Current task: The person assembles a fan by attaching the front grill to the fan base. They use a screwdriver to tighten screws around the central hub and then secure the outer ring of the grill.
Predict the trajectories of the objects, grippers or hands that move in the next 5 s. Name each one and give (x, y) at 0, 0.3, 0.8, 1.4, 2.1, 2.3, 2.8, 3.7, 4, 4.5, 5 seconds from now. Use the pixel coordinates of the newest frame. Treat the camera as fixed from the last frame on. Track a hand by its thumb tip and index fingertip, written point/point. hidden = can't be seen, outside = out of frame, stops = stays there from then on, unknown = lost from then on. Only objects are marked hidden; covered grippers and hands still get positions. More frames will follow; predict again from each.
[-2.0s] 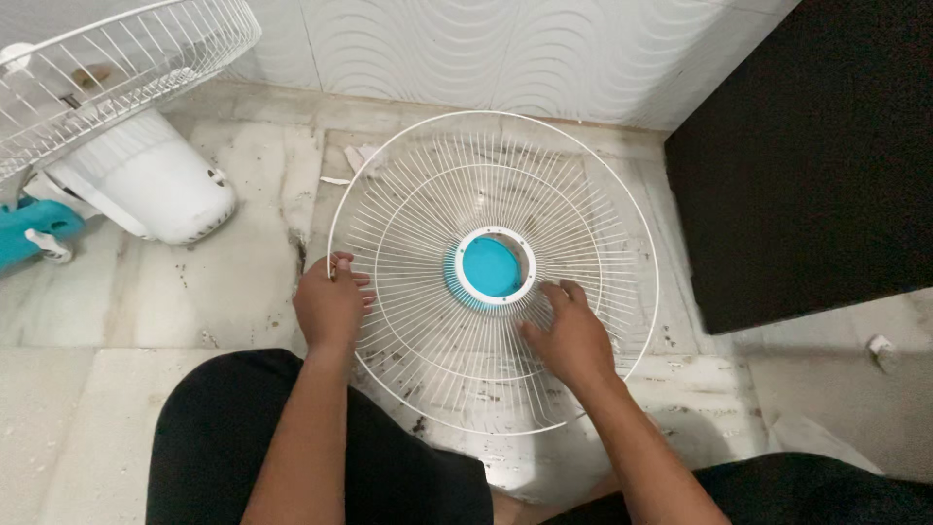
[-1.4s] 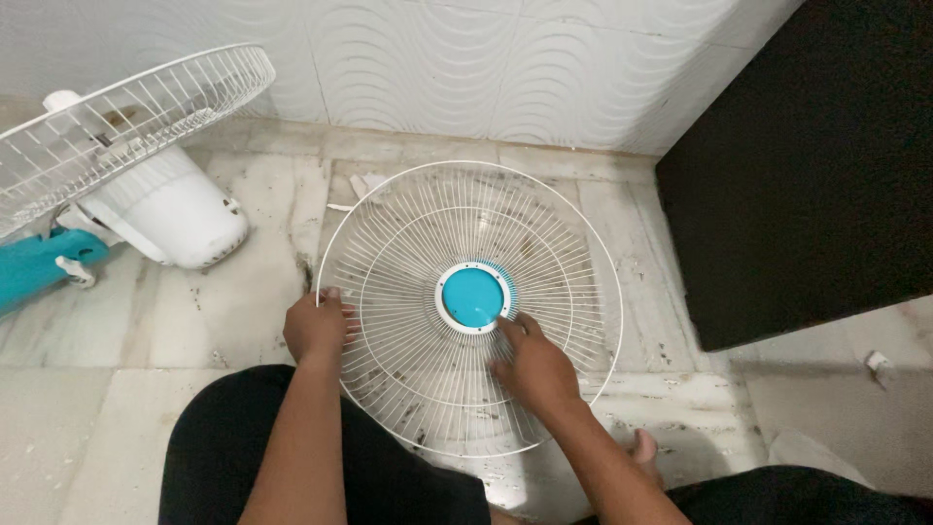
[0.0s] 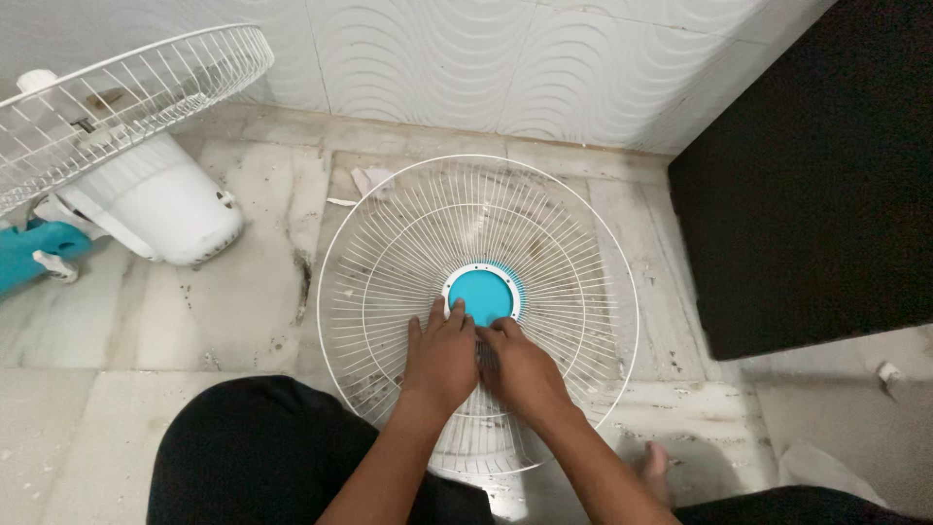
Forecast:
left hand: (468, 353)/(466, 318) (473, 355)/(468, 324) (470, 351)/(464, 327) (470, 347)/(471, 326) (471, 346)/(475, 327) (472, 346)/(477, 322) (464, 350)/(466, 333) (355, 259)/(290, 227) (323, 259)/(329, 270) (322, 281)/(329, 283) (339, 269)/(315, 269)
right hand: (480, 364)/(477, 329) (482, 357)/(482, 330) (488, 351)/(483, 330) (493, 352)/(487, 326) (494, 352)/(491, 328) (494, 351)/(490, 324) (486, 348)/(480, 326) (499, 355)/(488, 330) (509, 346)/(491, 327) (471, 355)/(475, 331) (481, 355)/(477, 329)

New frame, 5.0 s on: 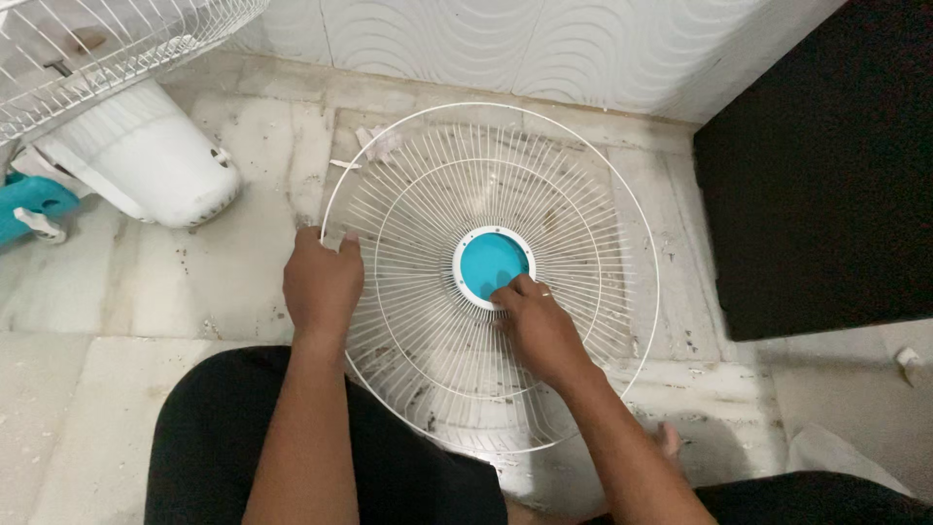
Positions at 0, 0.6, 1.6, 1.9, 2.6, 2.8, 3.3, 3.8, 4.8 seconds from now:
white wire front fan grill: (493, 268) (490, 267) (493, 266) (493, 265) (496, 271) (496, 263) (494, 265) (528, 250) (494, 271)
left hand: (349, 236)/(324, 236) (323, 236)/(332, 251) (327, 244)/(332, 246) (324, 246)/(332, 246) (339, 225)/(347, 241) (335, 227)/(350, 250) (334, 252)/(344, 276) (396, 259)/(398, 261) (322, 242)/(328, 220)
right hand: (497, 327)/(493, 301) (511, 319)/(493, 295) (491, 322)/(495, 300) (491, 322)/(495, 300) (512, 326)/(504, 304) (504, 323)/(499, 299) (505, 323)/(495, 297) (532, 314)/(525, 285) (513, 331)/(496, 301)

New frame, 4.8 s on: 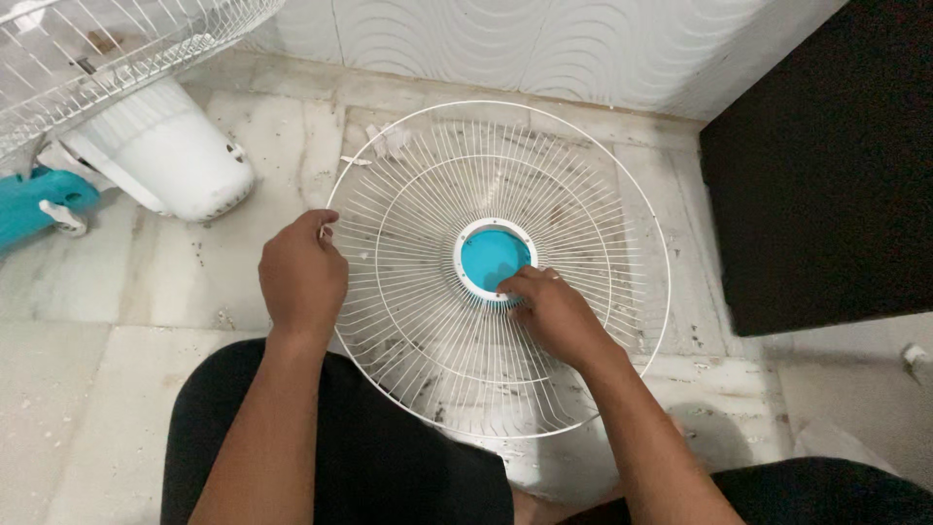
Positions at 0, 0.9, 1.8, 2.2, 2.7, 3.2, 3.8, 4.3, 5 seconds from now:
left hand: (325, 231)/(332, 210) (328, 230)/(331, 201) (332, 221)/(337, 190) (331, 223)/(339, 192) (330, 211)/(338, 183) (340, 192)/(353, 167) (323, 185)/(335, 162) (330, 180)/(342, 156) (330, 182)/(346, 158)
right hand: (514, 321)/(498, 292) (509, 318)/(497, 295) (501, 317)/(493, 296) (507, 316)/(497, 280) (506, 313)/(500, 276) (502, 314)/(491, 289) (486, 310)/(480, 287) (482, 311)/(479, 288) (479, 313)/(478, 290)

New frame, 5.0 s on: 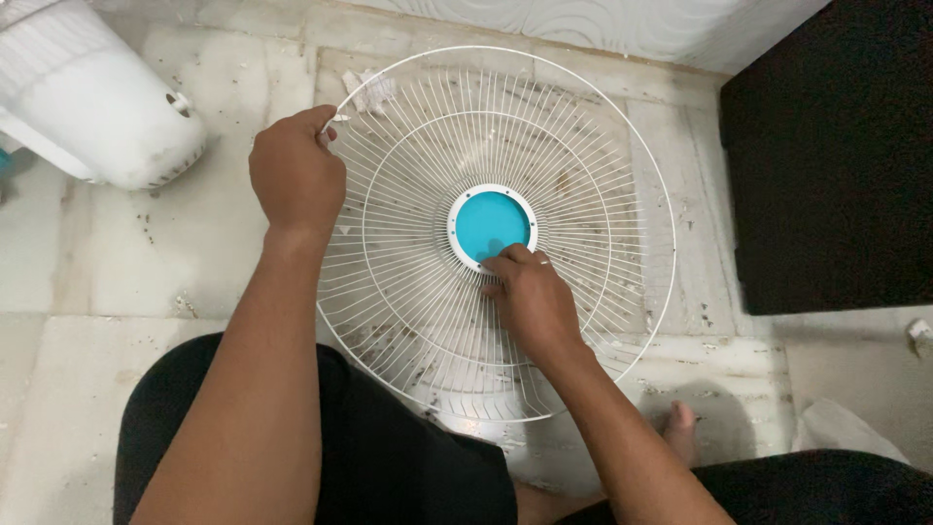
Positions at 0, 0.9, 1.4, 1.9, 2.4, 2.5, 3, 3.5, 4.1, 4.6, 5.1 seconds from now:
small yellow-handled screwdriver: hidden hidden hidden (787, 251) (806, 371) (796, 372) (787, 370) (780, 347) (764, 298) (570, 287) (553, 308)
small metal screw: hidden hidden hidden hidden hidden hidden hidden hidden hidden (512, 222) (479, 259)
left hand: (312, 138)/(331, 109) (320, 135)/(327, 113) (333, 133)/(322, 100) (662, 216)/(671, 188) (738, 307)/(739, 305) (738, 311)/(739, 308) (730, 322)/(727, 319) (707, 335)/(709, 332) (570, 269)/(567, 273) (505, 225)/(505, 222) (460, 243)/(468, 233)
right hand: (486, 293)/(484, 266) (485, 293)/(485, 266) (501, 279)/(509, 245) (741, 261)/(737, 256) (744, 318)/(740, 313) (740, 326)/(738, 319) (728, 321)/(733, 323) (731, 314)/(728, 306) (686, 253)/(672, 237) (514, 232)/(507, 224) (485, 260)/(484, 261)

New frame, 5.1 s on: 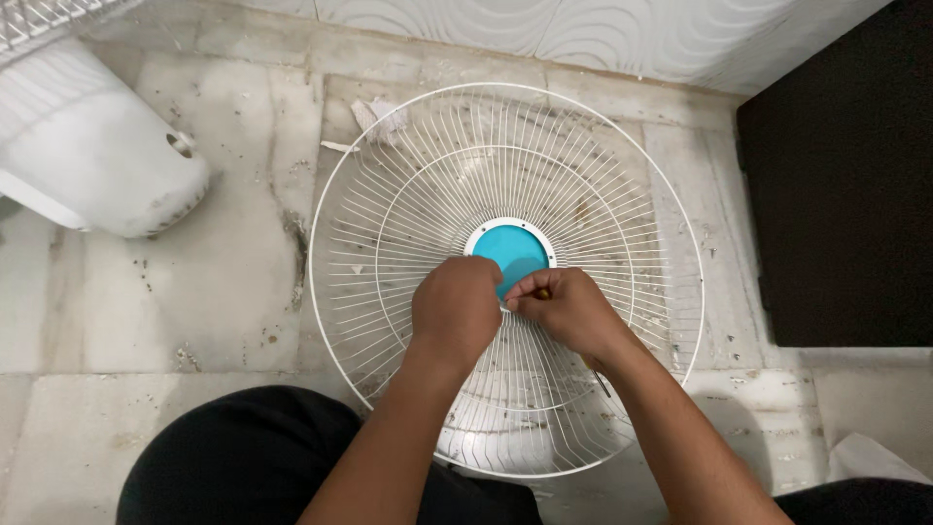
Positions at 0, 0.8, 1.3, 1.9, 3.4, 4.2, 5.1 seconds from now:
small yellow-handled screwdriver: (583, 357) hidden hidden (540, 292) (544, 304) (538, 303) (532, 295)
left hand: (486, 290)/(493, 279) (487, 296)/(489, 298) stops
right hand: (511, 306)/(509, 307) (500, 305)/(505, 297) (544, 303)/(546, 275) (560, 286)/(556, 275) (521, 313)/(549, 313) (517, 318)/(529, 307) (517, 308)/(523, 284)

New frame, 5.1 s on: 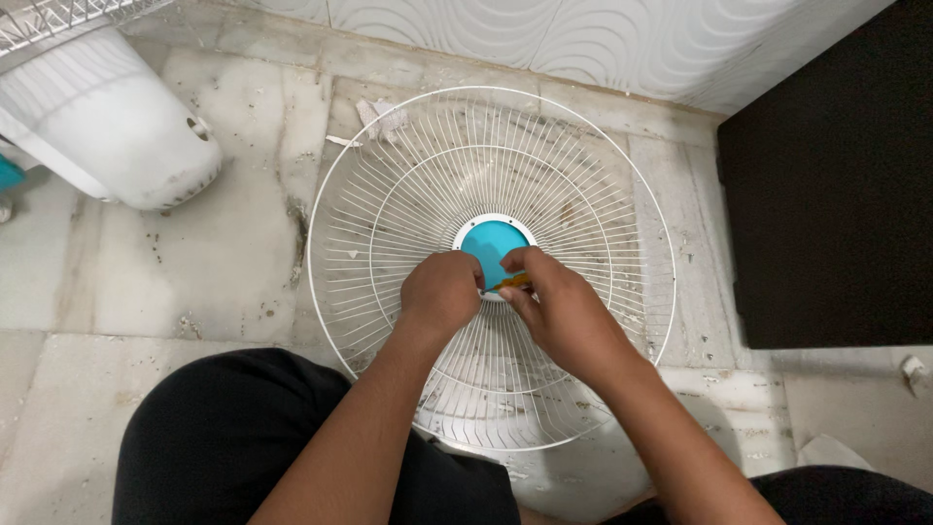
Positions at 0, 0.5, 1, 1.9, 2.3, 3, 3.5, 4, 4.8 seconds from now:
right hand: (500, 292)/(507, 271) (510, 286)/(508, 258) (515, 276)/(512, 264) (502, 275)/(495, 252) (509, 283)/(519, 273) (520, 279)/(519, 271) (517, 290)/(512, 288) (506, 280)/(522, 275) (494, 287)/(514, 283)

